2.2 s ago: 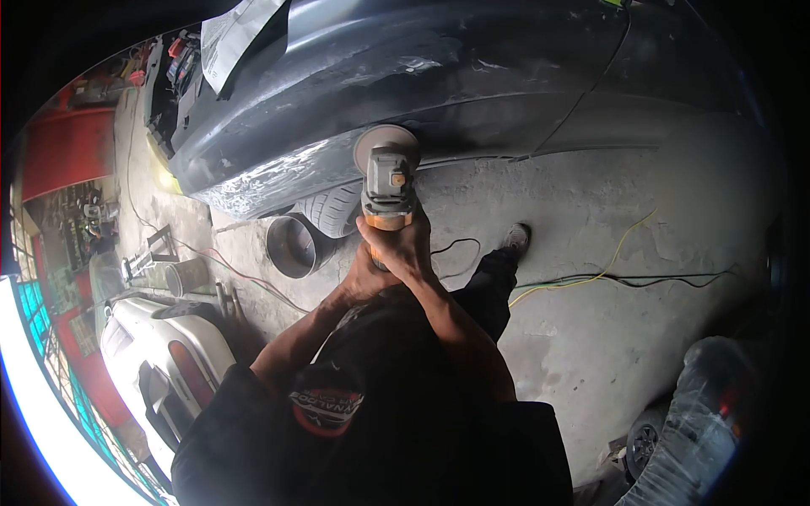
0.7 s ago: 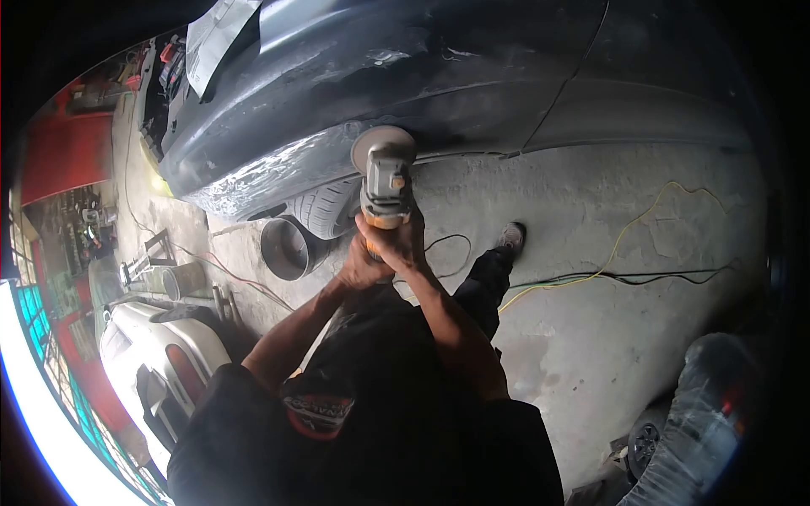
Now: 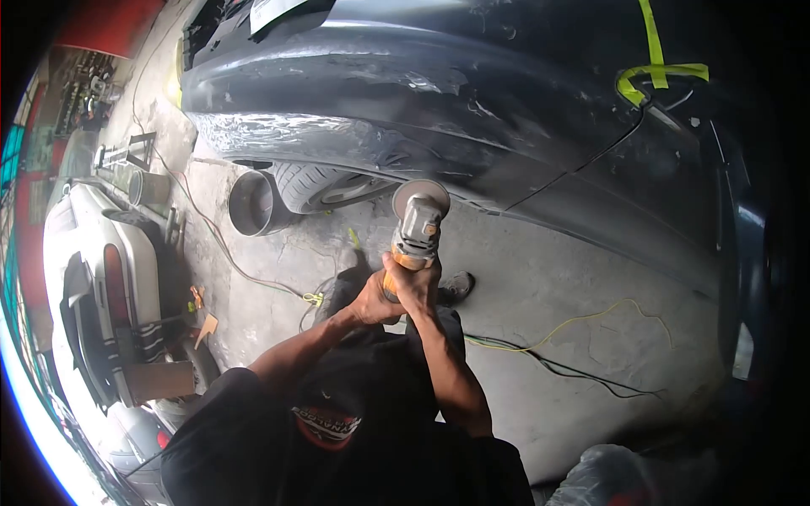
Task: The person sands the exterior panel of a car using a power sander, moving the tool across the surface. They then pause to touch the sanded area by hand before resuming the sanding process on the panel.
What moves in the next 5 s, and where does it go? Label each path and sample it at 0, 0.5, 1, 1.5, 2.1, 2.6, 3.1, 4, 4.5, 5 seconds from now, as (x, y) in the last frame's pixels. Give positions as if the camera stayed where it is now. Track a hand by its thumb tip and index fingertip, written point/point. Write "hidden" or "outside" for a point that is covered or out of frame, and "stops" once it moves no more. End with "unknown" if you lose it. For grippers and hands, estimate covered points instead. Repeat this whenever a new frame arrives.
yellow and silver power sander: (416, 234) (405, 218) (432, 224) (470, 227) (441, 220) (429, 213) (440, 213) (426, 215) (419, 205) (414, 202)
left hand: (412, 308)/(413, 279) (404, 287)/(407, 254) (427, 283)/(429, 251) (456, 271)/(462, 246) (429, 266)/(440, 243) (416, 260)/(426, 241) (436, 263)/(442, 248) (421, 261)/(428, 247) (416, 256)/(423, 240) (414, 255)/(420, 239)
right hand: (383, 258)/(405, 240) (369, 241)/(392, 229) (402, 247)/(426, 233) (439, 257)/(451, 235) (410, 233)/(422, 225) (401, 219)/(413, 215) (412, 227)/(426, 217) (398, 229)/(413, 220) (392, 219)/(406, 212) (388, 217)/(401, 211)

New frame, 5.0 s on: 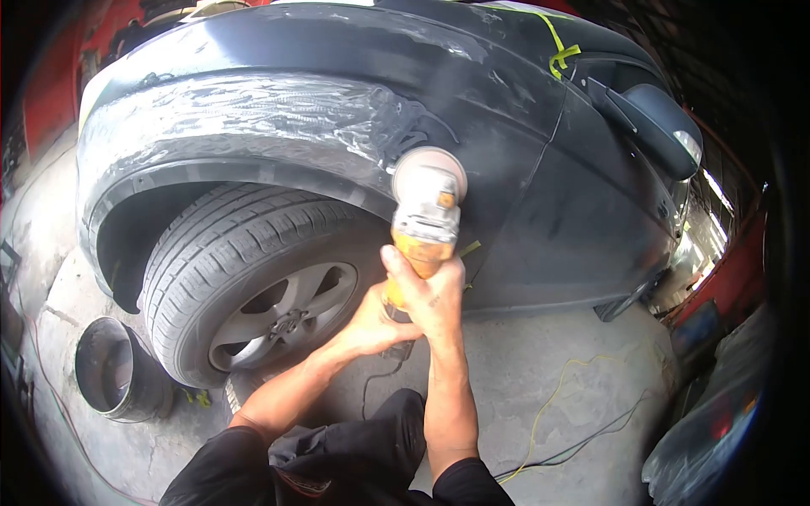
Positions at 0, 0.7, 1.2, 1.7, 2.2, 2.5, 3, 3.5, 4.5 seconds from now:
yellow and silver power sander: (425, 218) (420, 213) (413, 214) (433, 259) (452, 242) (433, 237) (422, 222) (430, 228) (446, 247)
left hand: (426, 329)/(426, 301) (422, 328)/(424, 299) (418, 328)/(417, 301) (426, 351)/(428, 327) (449, 338)/(450, 315) (449, 328)/(447, 301) (447, 316)/(445, 281) (448, 320)/(445, 276) (456, 335)/(455, 311)
right hand: (391, 250)/(403, 246) (383, 249)/(396, 242) (374, 251)/(392, 242) (402, 283)/(412, 276) (421, 267)/(430, 262) (402, 271)/(429, 250) (391, 260)/(422, 236) (391, 260)/(419, 236) (415, 277)/(441, 259)

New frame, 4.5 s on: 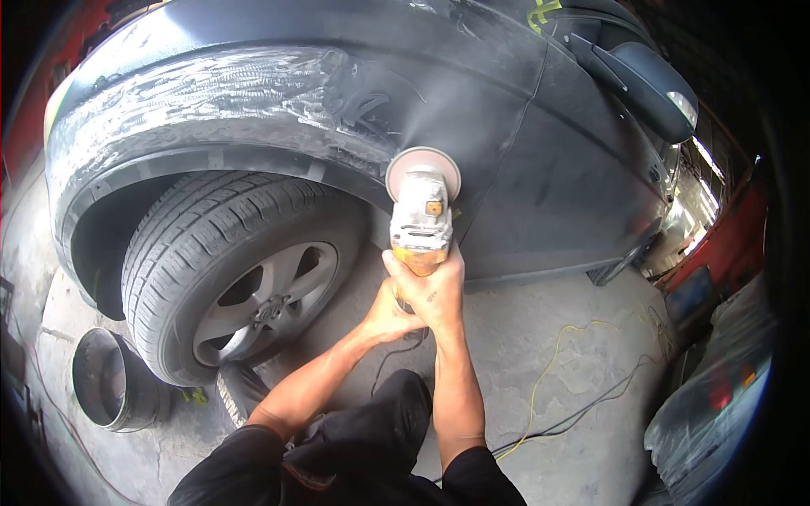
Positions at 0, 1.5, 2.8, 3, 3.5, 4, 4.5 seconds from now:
yellow and silver power sander: (421, 219) (426, 207) (448, 219) (437, 215) (438, 219) (440, 220) (445, 217)
left hand: (440, 314)/(437, 288) (443, 308)/(437, 283) (463, 308)/(460, 270) (457, 302)/(451, 264) (457, 290)/(444, 259) (461, 290)/(449, 258) (465, 291)/(452, 254)
right hand: (388, 255)/(417, 233) (394, 242)/(402, 233) (413, 254)/(438, 230) (407, 250)/(434, 225) (404, 249)/(433, 227) (407, 253)/(434, 228) (412, 250)/(440, 228)

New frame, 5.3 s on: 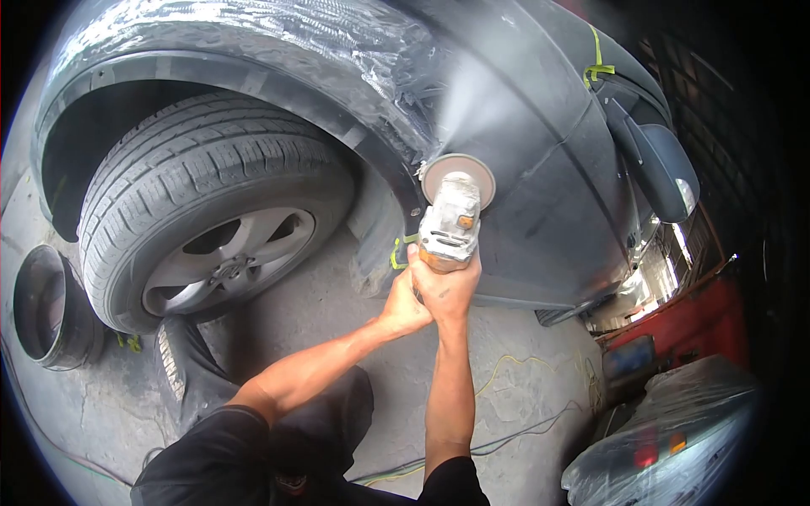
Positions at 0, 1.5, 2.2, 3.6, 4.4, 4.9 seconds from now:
yellow and silver power sander: (451, 225) (442, 225) (442, 230) (418, 190) (417, 185) (411, 181)
left hand: (450, 298)/(442, 260) (453, 291)/(446, 259) (448, 294)/(443, 261) (442, 272)/(430, 232) (446, 269)/(435, 230) (448, 268)/(427, 219)
right hand: (413, 248)/(442, 231) (407, 249)/(440, 231) (405, 251)/(439, 236) (382, 223)/(418, 197) (383, 220)/(419, 194) (381, 216)/(417, 192)

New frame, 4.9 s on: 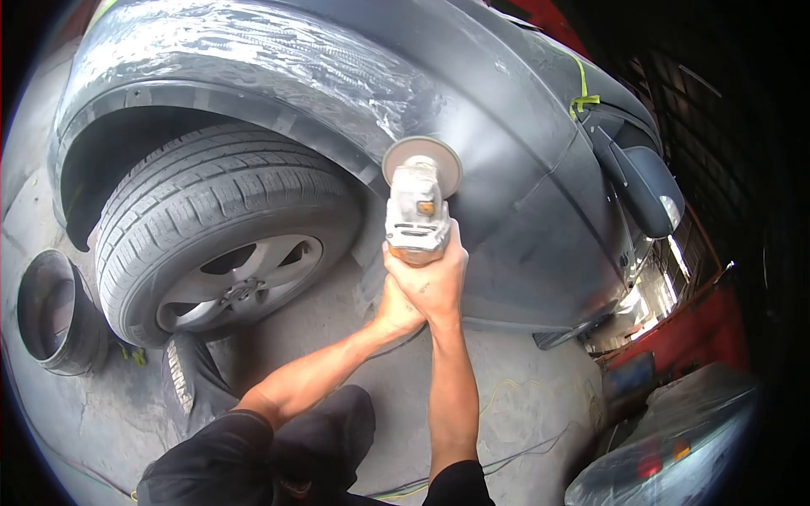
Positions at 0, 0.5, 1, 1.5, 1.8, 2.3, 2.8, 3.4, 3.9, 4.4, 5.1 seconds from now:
yellow and silver power sander: (416, 213) (412, 209) (432, 223) (426, 230) (440, 276) (431, 313) (458, 343) (384, 279) (377, 259) (394, 267) (396, 256)
left hand: (449, 289)/(430, 246) (446, 282)/(432, 248) (449, 303)/(438, 265) (441, 312)/(432, 280) (430, 354)/(414, 317) (349, 319)/(337, 256) (385, 290)/(414, 253) (359, 380)/(363, 341) (354, 367)/(358, 333) (360, 379)/(364, 345) (392, 378)/(386, 341)
right hand: (391, 243)/(422, 223) (387, 241)/(417, 220) (403, 252)/(430, 231) (395, 259)/(423, 241) (408, 297)/(417, 286) (407, 319)/(409, 299) (443, 343)/(442, 330) (356, 300)/(359, 291) (346, 278)/(349, 267) (366, 279)/(361, 272) (383, 271)/(367, 265)

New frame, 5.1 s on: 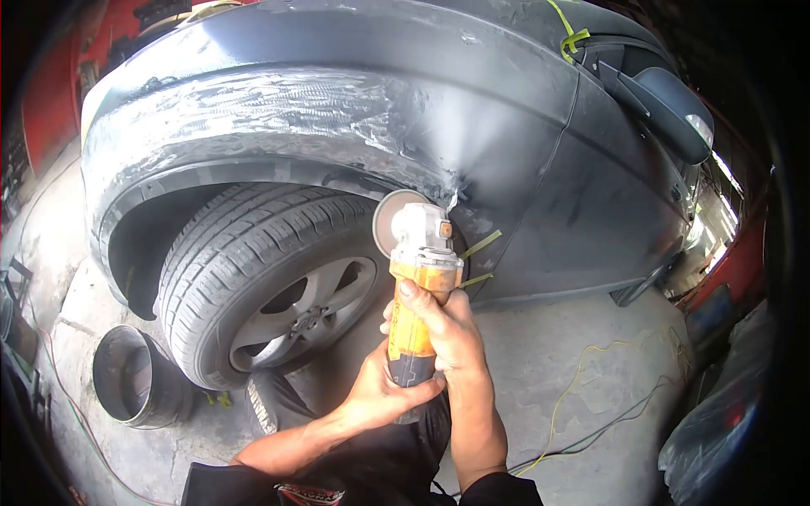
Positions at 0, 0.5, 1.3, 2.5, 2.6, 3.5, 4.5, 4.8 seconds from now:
yellow and silver power sander: (420, 263) (437, 272) (422, 258) (408, 254) (398, 251) (367, 244) (433, 277) (443, 304)
left hand: (441, 381)/(432, 346) (447, 389)/(440, 355) (441, 375)/(432, 345) (438, 373)/(431, 344) (434, 372)/(427, 344) (414, 367)/(411, 342) (427, 376)/(421, 349) (431, 388)/(428, 364)
right hand: (405, 284)/(396, 278) (425, 285)/(414, 283) (402, 283)/(396, 272) (382, 283)/(382, 271) (372, 283)/(373, 271) (338, 282)/(348, 272) (417, 296)/(410, 283) (427, 320)/(423, 311)

